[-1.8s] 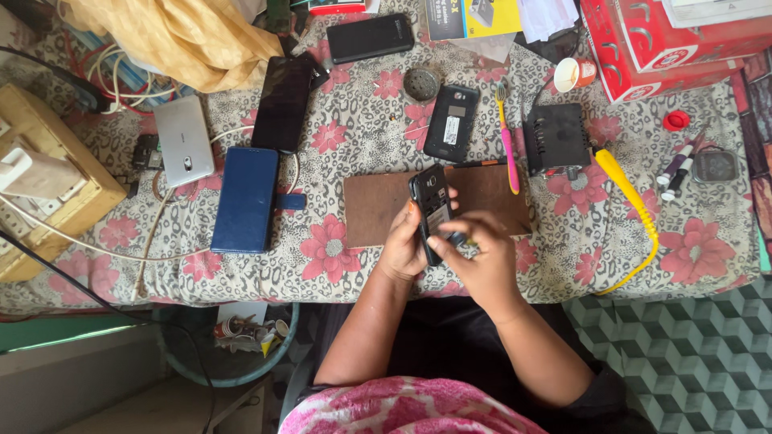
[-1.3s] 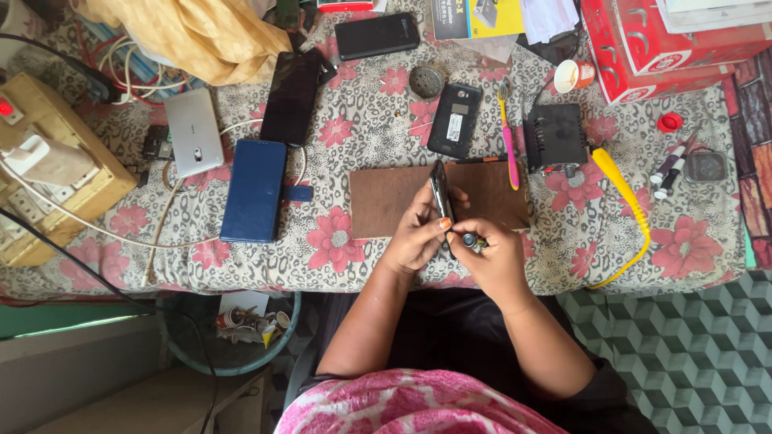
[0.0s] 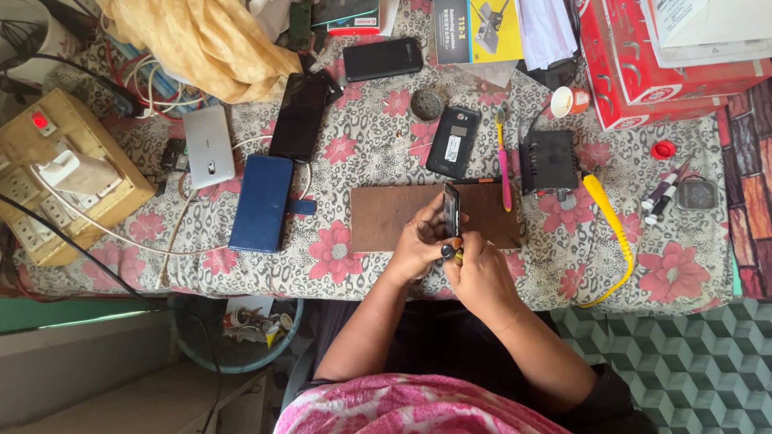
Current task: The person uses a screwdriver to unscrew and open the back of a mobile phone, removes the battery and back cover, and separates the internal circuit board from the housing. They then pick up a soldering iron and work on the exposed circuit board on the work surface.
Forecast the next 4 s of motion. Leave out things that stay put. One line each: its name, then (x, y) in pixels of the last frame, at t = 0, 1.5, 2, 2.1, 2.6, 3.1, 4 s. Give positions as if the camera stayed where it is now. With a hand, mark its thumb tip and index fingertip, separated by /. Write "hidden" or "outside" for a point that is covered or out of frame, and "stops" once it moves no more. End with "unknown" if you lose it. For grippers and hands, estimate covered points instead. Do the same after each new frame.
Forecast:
smartphone body with green circuit board and white label: (451, 213) (421, 223) stops
black phone midframe housing: (454, 204) (421, 202) stops
small green and black screwdriver: (452, 252) (449, 238) (445, 233) (445, 234) (434, 235) (434, 225) (434, 222)
left hand: (463, 241)/(451, 185) (398, 204)/(440, 192) (397, 203)/(438, 190) (397, 203)/(438, 190) (399, 202)/(440, 192) (396, 200)/(432, 193) (399, 200)/(431, 199)
right hand: (453, 256)/(465, 241) (450, 247)/(474, 227) (446, 241)/(464, 223) (445, 242)/(464, 224) (429, 243)/(447, 230) (427, 232)/(442, 222) (419, 231)/(450, 218)

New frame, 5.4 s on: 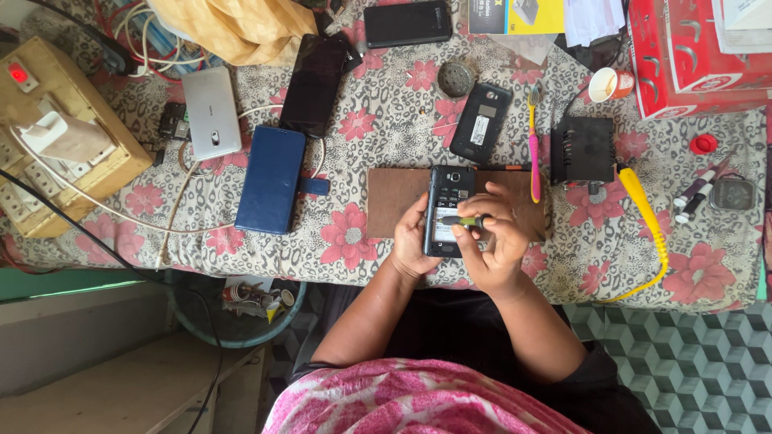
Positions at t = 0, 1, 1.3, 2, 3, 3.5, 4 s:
right hand: (456, 228)/(488, 222) (457, 227)/(487, 220) (454, 228)/(491, 219) (456, 228)/(492, 222) (454, 226)/(489, 212) (458, 228)/(490, 214) (454, 222)/(470, 185)

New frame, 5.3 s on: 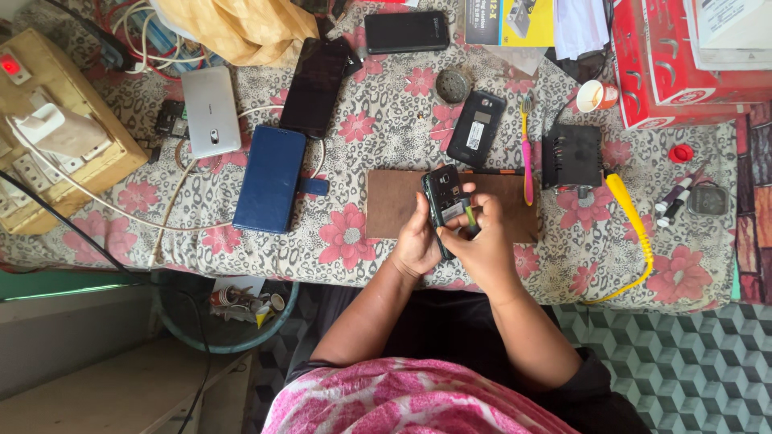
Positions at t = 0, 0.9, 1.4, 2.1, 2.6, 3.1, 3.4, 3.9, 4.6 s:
small green and black screwdriver: (470, 218) (460, 222) (496, 211) (478, 210) (470, 211) (491, 188) (491, 183) (487, 180) (487, 193)
left hand: (414, 187)/(453, 166) (416, 190)/(461, 185) (415, 188)/(468, 180) (421, 191)/(468, 184) (421, 190)/(463, 185) (426, 190)/(471, 188) (429, 191)/(470, 189) (429, 188)/(471, 190) (432, 186)/(454, 181)
right hand: (440, 231)/(465, 202) (432, 234)/(445, 230) (476, 210)/(483, 210) (469, 209)/(476, 204) (471, 213)/(476, 203) (464, 213)/(473, 171) (464, 217)/(481, 182) (465, 212)/(477, 173) (470, 201)/(484, 196)

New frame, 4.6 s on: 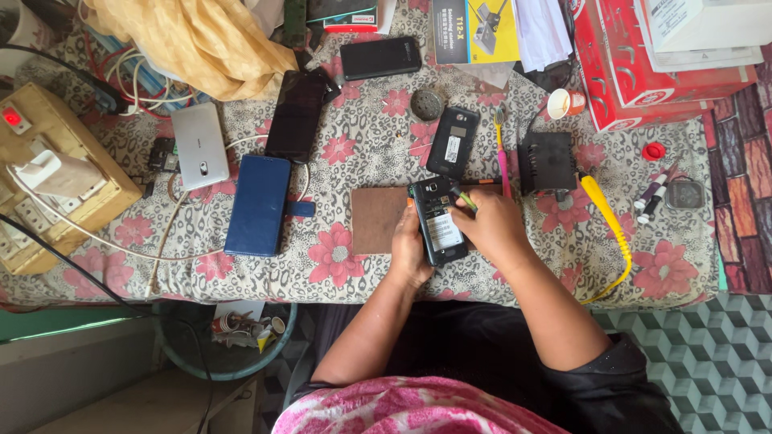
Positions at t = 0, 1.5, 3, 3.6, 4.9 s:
smartphone body with green circuit board and white label: (440, 224) (435, 221) (418, 211) (401, 226) (433, 213)
black phone midframe housing: (435, 200) (430, 198) (450, 196) (450, 142) (493, 176)
small green and black screwdriver: (467, 201) (461, 214) (490, 195) (470, 173) (536, 203)
left hand: (413, 198)/(434, 193) (402, 197)/(432, 184) (388, 189)/(425, 178) (375, 211)/(399, 198) (418, 207)/(406, 172)
right hand: (451, 211)/(464, 205) (454, 222)/(468, 224) (477, 205)/(472, 207) (473, 172)/(470, 162) (512, 193)/(510, 189)

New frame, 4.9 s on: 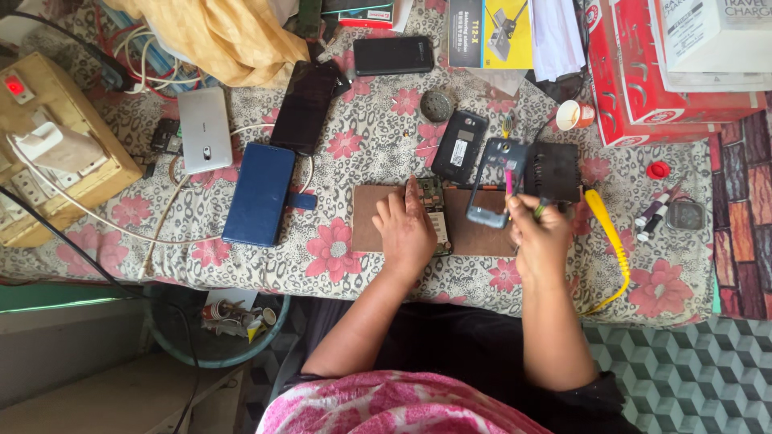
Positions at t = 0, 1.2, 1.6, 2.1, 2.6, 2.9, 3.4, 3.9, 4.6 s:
black phone midframe housing: (497, 182) (366, 141) (356, 137) stops
small green and black screwdriver: (538, 212) (489, 253) (484, 267) (482, 260) (436, 276) (382, 251) (374, 264) (508, 265) (563, 201)
yellow soldering iron: (600, 213) (600, 213) (600, 213) (600, 213) (600, 213) (600, 213) (603, 216) (604, 222) (694, 289)
left hand: (420, 207)/(410, 171) (373, 118)/(374, 125) (433, 186)/(412, 148) (448, 234)/(430, 189) (434, 276)/(439, 272) (386, 260)/(390, 256) (381, 267)/(390, 256) (493, 270)/(501, 253) (554, 193)/(558, 151)
right hand: (515, 200)/(513, 197) (474, 257)/(483, 239) (472, 271)/(478, 254) (479, 275)/(484, 254) (444, 291)/(454, 287) (511, 264)/(519, 259) (595, 213)/(623, 203) (606, 209)/(614, 195) (702, 297)/(707, 293)

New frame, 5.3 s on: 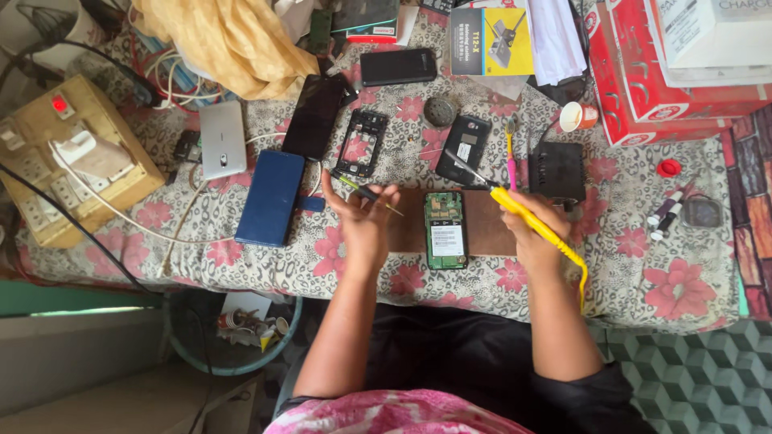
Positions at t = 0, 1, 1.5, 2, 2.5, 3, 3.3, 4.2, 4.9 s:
small green and black screwdriver: (361, 189) (394, 196) (393, 199) (396, 200) (403, 204) (395, 207) (392, 206) (399, 207) (404, 201)
yellow soldering iron: (516, 207) (532, 203) (533, 209) (537, 217) (522, 212) (518, 209) (546, 215) (540, 209) (539, 207)
left hand: (384, 195)/(323, 171) (418, 204)/(365, 185) (411, 203)/(369, 192) (414, 201)/(382, 189) (418, 208)/(394, 193) (413, 208)/(377, 196) (408, 206)/(379, 196) (416, 207)/(380, 196) (422, 206)/(389, 189)
right hand: (506, 210)/(510, 190) (526, 188)/(530, 190) (527, 195)/(531, 197) (532, 203)/(537, 207) (510, 200)/(518, 201) (511, 203)/(514, 200) (547, 202)/(552, 205) (542, 197)/(547, 201) (537, 195)/(543, 199)

